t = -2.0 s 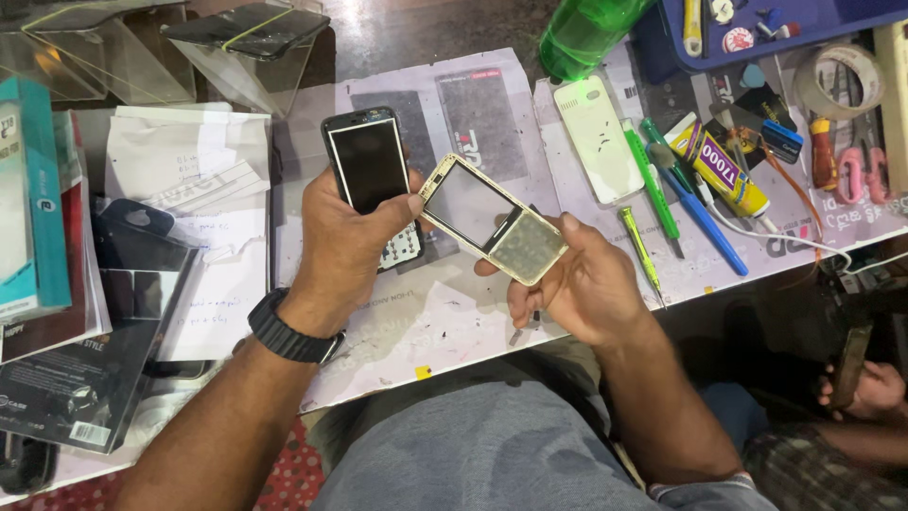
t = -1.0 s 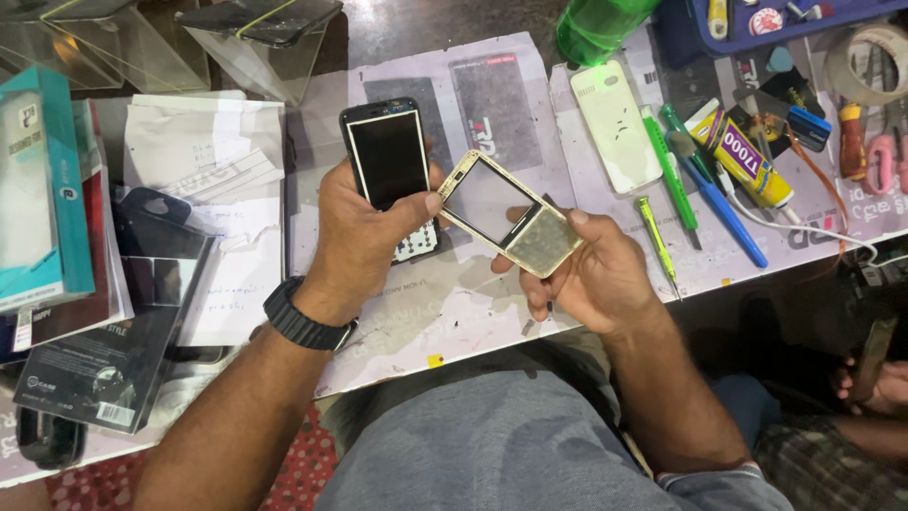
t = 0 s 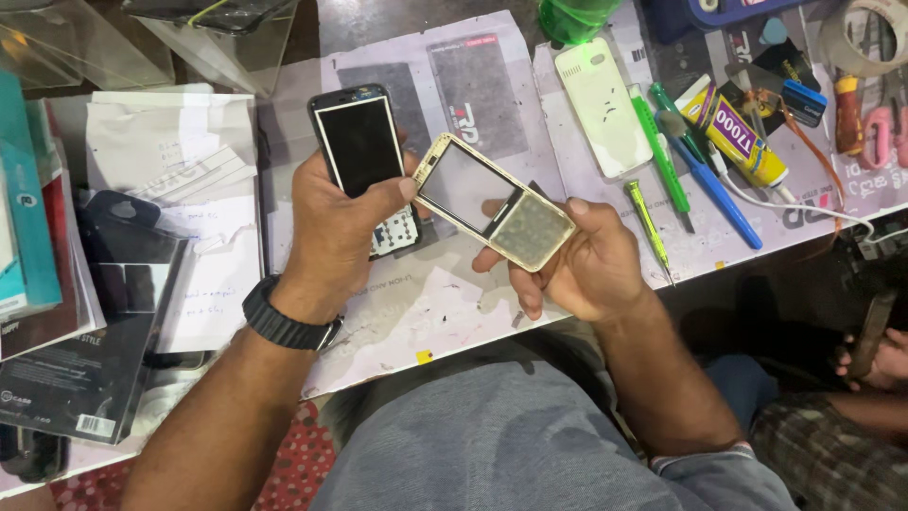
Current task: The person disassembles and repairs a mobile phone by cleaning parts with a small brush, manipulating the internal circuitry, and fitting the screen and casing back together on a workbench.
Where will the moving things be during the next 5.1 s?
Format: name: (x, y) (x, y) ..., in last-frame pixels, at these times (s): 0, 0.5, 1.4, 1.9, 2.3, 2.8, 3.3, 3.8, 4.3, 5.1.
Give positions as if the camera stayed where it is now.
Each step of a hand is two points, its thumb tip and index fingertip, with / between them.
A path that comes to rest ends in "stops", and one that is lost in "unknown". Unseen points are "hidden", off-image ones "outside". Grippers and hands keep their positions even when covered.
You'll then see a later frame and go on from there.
black keypad phone body: (366, 170) (361, 165) (378, 173) (376, 174) (384, 173) (383, 177) (388, 180) (394, 185) (391, 182) (377, 190)
cream phone front casing: (492, 203) (490, 198) (501, 209) (495, 213) (492, 216) (495, 218) (494, 221) (499, 210) (489, 204) (419, 201)
left hand: (411, 182)/(406, 143) (410, 182)/(401, 137) (407, 203)/(407, 146) (396, 200)/(404, 152) (383, 181)/(402, 150) (395, 197)/(401, 163) (397, 203)/(403, 166) (385, 171)/(393, 154) (408, 191)/(392, 123) (446, 243)/(473, 157)
right hand: (577, 199)/(490, 209) (580, 202)/(492, 208) (577, 206)/(496, 210) (571, 212)/(490, 213) (559, 223)/(486, 214) (556, 227)/(486, 213) (558, 232)/(486, 219) (561, 220)/(501, 216) (511, 260)/(503, 213) (786, 206)/(797, 186)

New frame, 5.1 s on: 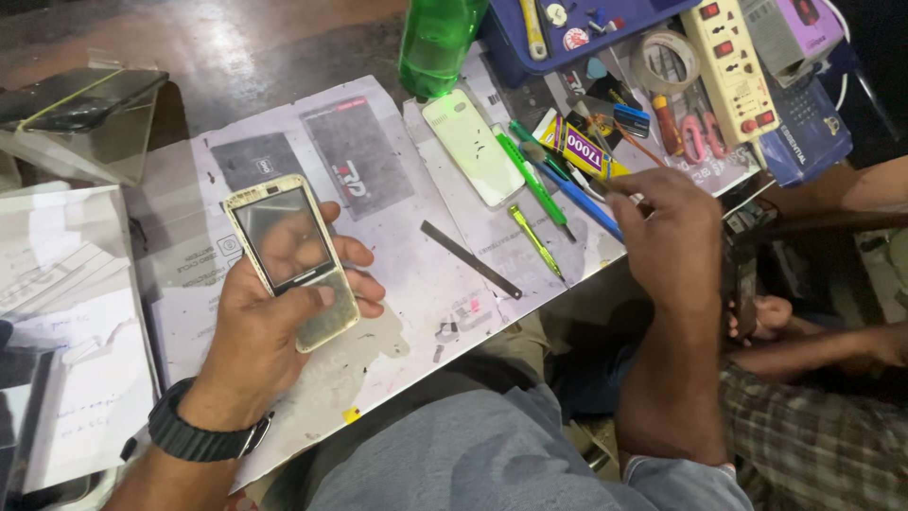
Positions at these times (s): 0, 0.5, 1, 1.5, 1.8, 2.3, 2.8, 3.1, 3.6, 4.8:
cream phone front casing: (292, 264) (313, 277) (321, 297) (322, 306) (323, 336) (322, 355) (330, 356) (335, 361) (335, 360) (324, 362)
small blue brush: (582, 199) (569, 191) (591, 192) (492, 238) (438, 262) (427, 282) (409, 290) (410, 290) (410, 291) (417, 303)
left hand: (328, 297)/(339, 211) (323, 277)/(360, 245) (326, 310)/(352, 236) (332, 301)/(345, 216) (330, 302)/(358, 258) (339, 316)/(370, 295) (350, 338)/(370, 290) (352, 339)/(368, 301) (347, 332)/(365, 295) (355, 330)/(367, 300)
right hand: (612, 197)/(615, 180) (579, 216)/(584, 195) (596, 214)/(584, 180) (489, 272)/(476, 225) (434, 281)/(411, 246) (433, 294)/(385, 274) (425, 304)/(379, 289) (428, 309)/(387, 291) (424, 311)/(380, 295) (423, 307)/(374, 292)

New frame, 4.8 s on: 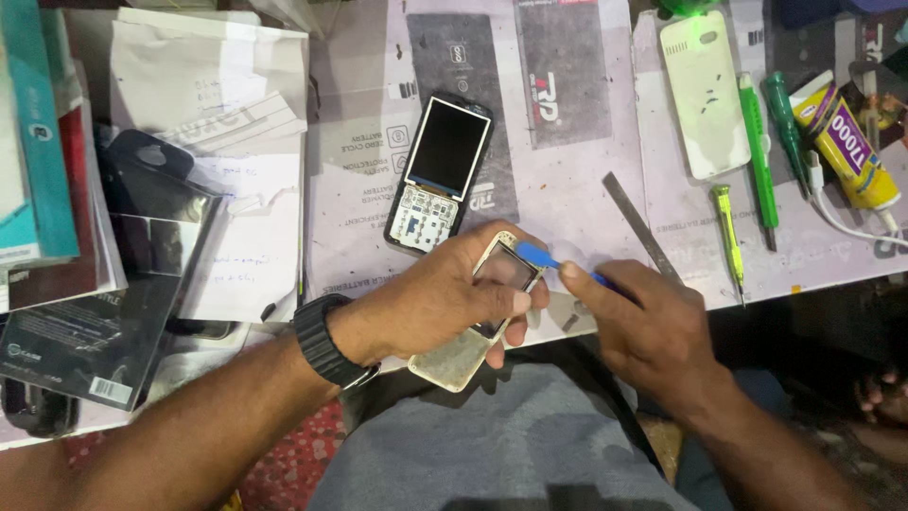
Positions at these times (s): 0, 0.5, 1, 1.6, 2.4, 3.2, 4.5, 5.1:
small blue brush: (582, 274) (563, 256) (563, 253) (600, 277) (564, 270) (569, 278) (562, 267) (562, 287)
left hand: (529, 297)/(545, 261) (523, 292)/(539, 261) (530, 300)/(542, 273) (530, 311)/(550, 282) (535, 304)/(551, 272) (535, 302)/(548, 288) (529, 307)/(550, 276) (528, 308)/(550, 271)
right hand: (600, 291)/(565, 261) (599, 290)/(561, 256) (593, 298)/(564, 263) (636, 297)/(594, 269) (583, 300)/(556, 263) (594, 316)/(566, 272) (595, 319)/(565, 272) (595, 310)/(561, 268)

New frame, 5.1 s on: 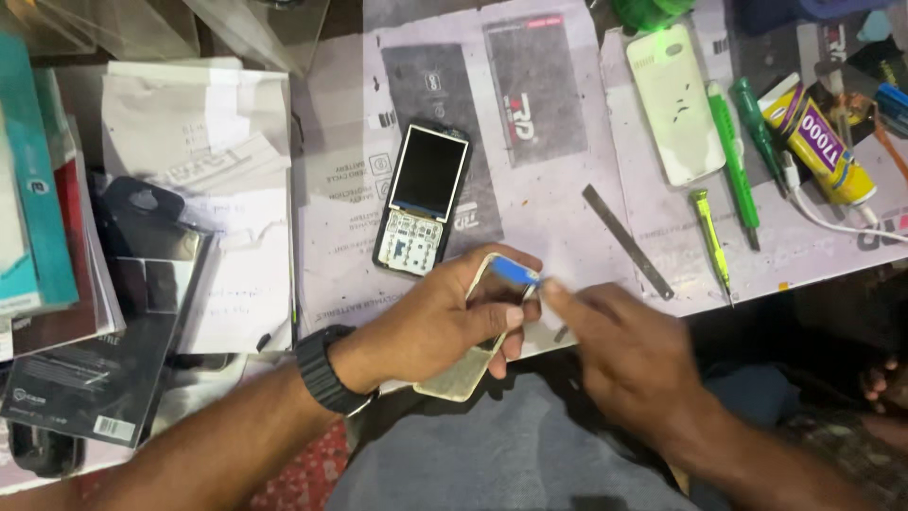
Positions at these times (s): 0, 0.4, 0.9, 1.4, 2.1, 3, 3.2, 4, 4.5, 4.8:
small blue brush: (552, 288) (547, 266) (545, 265) (555, 271) (563, 273) (608, 300) (594, 294) (576, 284) stops
right hand: (586, 308)/(549, 271) (582, 306)/(549, 271) (576, 297)/(545, 265) (583, 301)/(550, 269) (581, 296)/(550, 265) (632, 325)/(609, 290) (615, 322)/(591, 290) (597, 308)/(566, 277) (588, 298)/(562, 273) (591, 293)/(557, 271)

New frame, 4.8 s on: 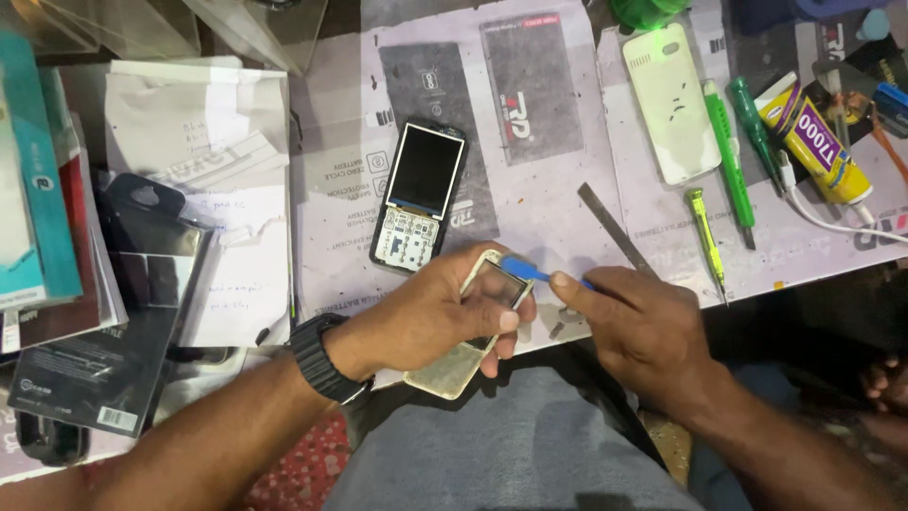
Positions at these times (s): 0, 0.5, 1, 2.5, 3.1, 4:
small blue brush: (569, 282) (552, 279) (549, 273) (614, 252) (594, 272) (583, 250)
left hand: (515, 313)/(530, 283) (513, 315)/(530, 281) (512, 316)/(529, 276) (514, 338)/(546, 286) (466, 257)/(531, 272) (433, 224)/(534, 279)
right hand: (589, 292)/(554, 269) (582, 294)/(547, 268) (583, 304)/(547, 273) (620, 275)/(611, 248) (598, 295)/(593, 269) (603, 279)/(570, 257)

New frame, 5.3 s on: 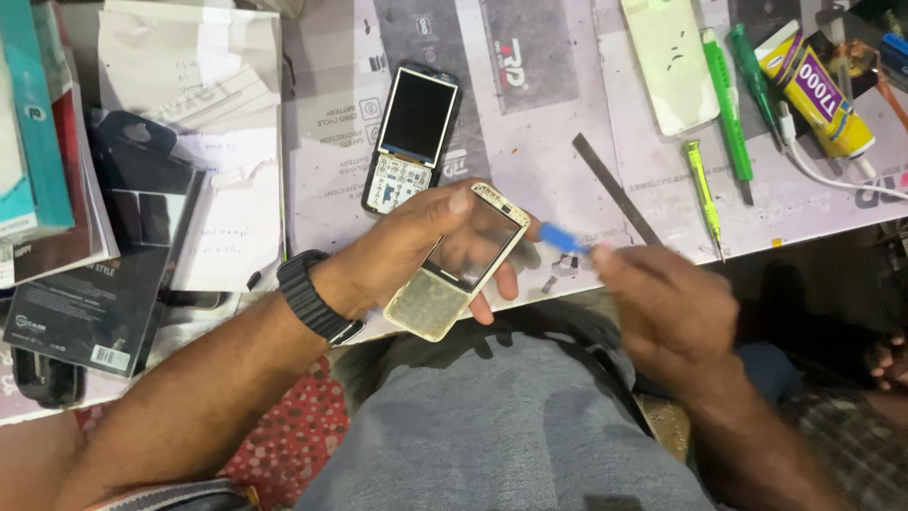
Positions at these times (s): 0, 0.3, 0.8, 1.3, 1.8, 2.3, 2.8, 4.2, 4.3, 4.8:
small blue brush: (603, 257) (587, 250) (589, 250) (508, 263) (496, 231) (531, 213) (530, 225) (562, 274) (576, 257) (561, 282)
left hand: (464, 192)/(521, 216) (459, 188)/(529, 221) (435, 164)/(522, 209) (421, 160)/(527, 215) (416, 152)/(529, 211) (413, 151)/(526, 208) (429, 167)/(524, 211) (440, 180)/(528, 214) (442, 185)/(531, 220) (442, 191)/(530, 222)
right hand: (619, 269)/(597, 248) (607, 256)/(583, 234) (599, 266)/(591, 224) (556, 273)/(516, 234) (545, 268)/(503, 237) (555, 243)/(518, 203) (559, 257)/(529, 213) (609, 285)/(560, 256) (605, 287)/(563, 260) (604, 303)/(557, 283)

